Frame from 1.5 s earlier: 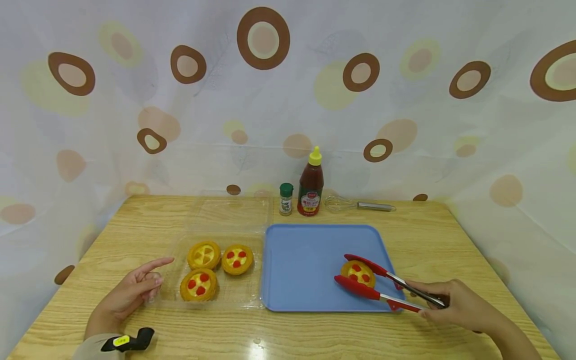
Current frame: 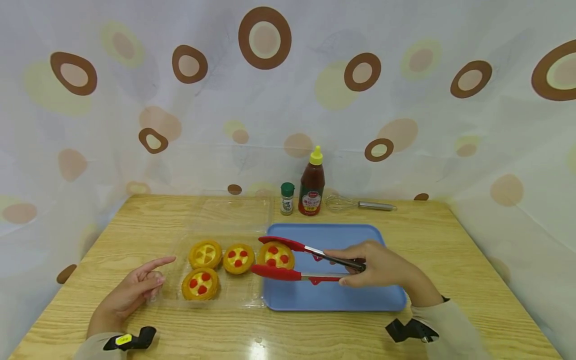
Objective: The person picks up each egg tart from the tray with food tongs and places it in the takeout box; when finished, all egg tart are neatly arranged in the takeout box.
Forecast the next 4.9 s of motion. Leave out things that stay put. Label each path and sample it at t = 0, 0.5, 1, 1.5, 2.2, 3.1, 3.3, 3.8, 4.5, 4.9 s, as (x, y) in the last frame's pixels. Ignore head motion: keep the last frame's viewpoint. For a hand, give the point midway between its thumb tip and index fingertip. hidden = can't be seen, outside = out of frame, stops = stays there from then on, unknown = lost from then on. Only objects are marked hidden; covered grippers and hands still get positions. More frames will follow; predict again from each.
red-tipped metal tongs: (311, 264) (286, 267) (276, 273) (270, 275) (269, 275) (269, 275) (271, 273) (277, 276) (311, 281) (337, 279)
egg tart with red topping: (276, 259) (254, 268) (247, 275) (243, 280) (242, 281) (241, 280) (243, 284) stops
right hand: (336, 264) (311, 266) (301, 268) (295, 269) (294, 270) (295, 268) (296, 268) (303, 271) (338, 276) (363, 278)

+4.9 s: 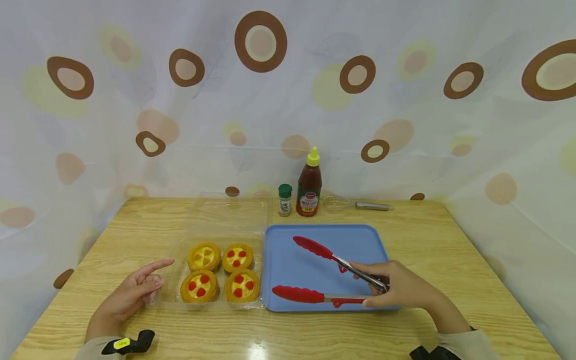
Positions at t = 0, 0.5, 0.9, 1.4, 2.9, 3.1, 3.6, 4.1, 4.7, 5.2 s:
red-tipped metal tongs: (335, 279) (379, 259) (408, 254) (418, 253) stops
right hand: (361, 278) (399, 267) (418, 262) (428, 253) (430, 242) (426, 232) (385, 217) (316, 209) (292, 204) (293, 203)

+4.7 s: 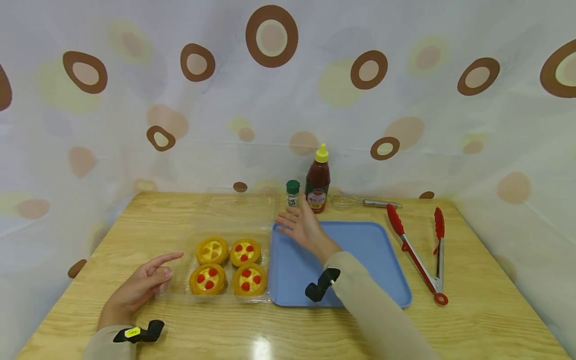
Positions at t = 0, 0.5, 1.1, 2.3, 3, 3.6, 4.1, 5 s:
egg tart with red topping: (249, 280) (249, 280) (249, 280) (249, 280) (249, 280) (249, 280) (251, 268) (251, 263)
clear plastic takeout box: (227, 264) (227, 263) (226, 262) (220, 266) (221, 265) (221, 265) (224, 250) (225, 248)
left hand: (188, 260) (188, 259) (188, 259) (164, 252) (173, 268) (174, 267) (180, 252) (184, 249)
right hand: (300, 200) (301, 199) (299, 188) (286, 237) (278, 261) (277, 269) (276, 255) (276, 253)

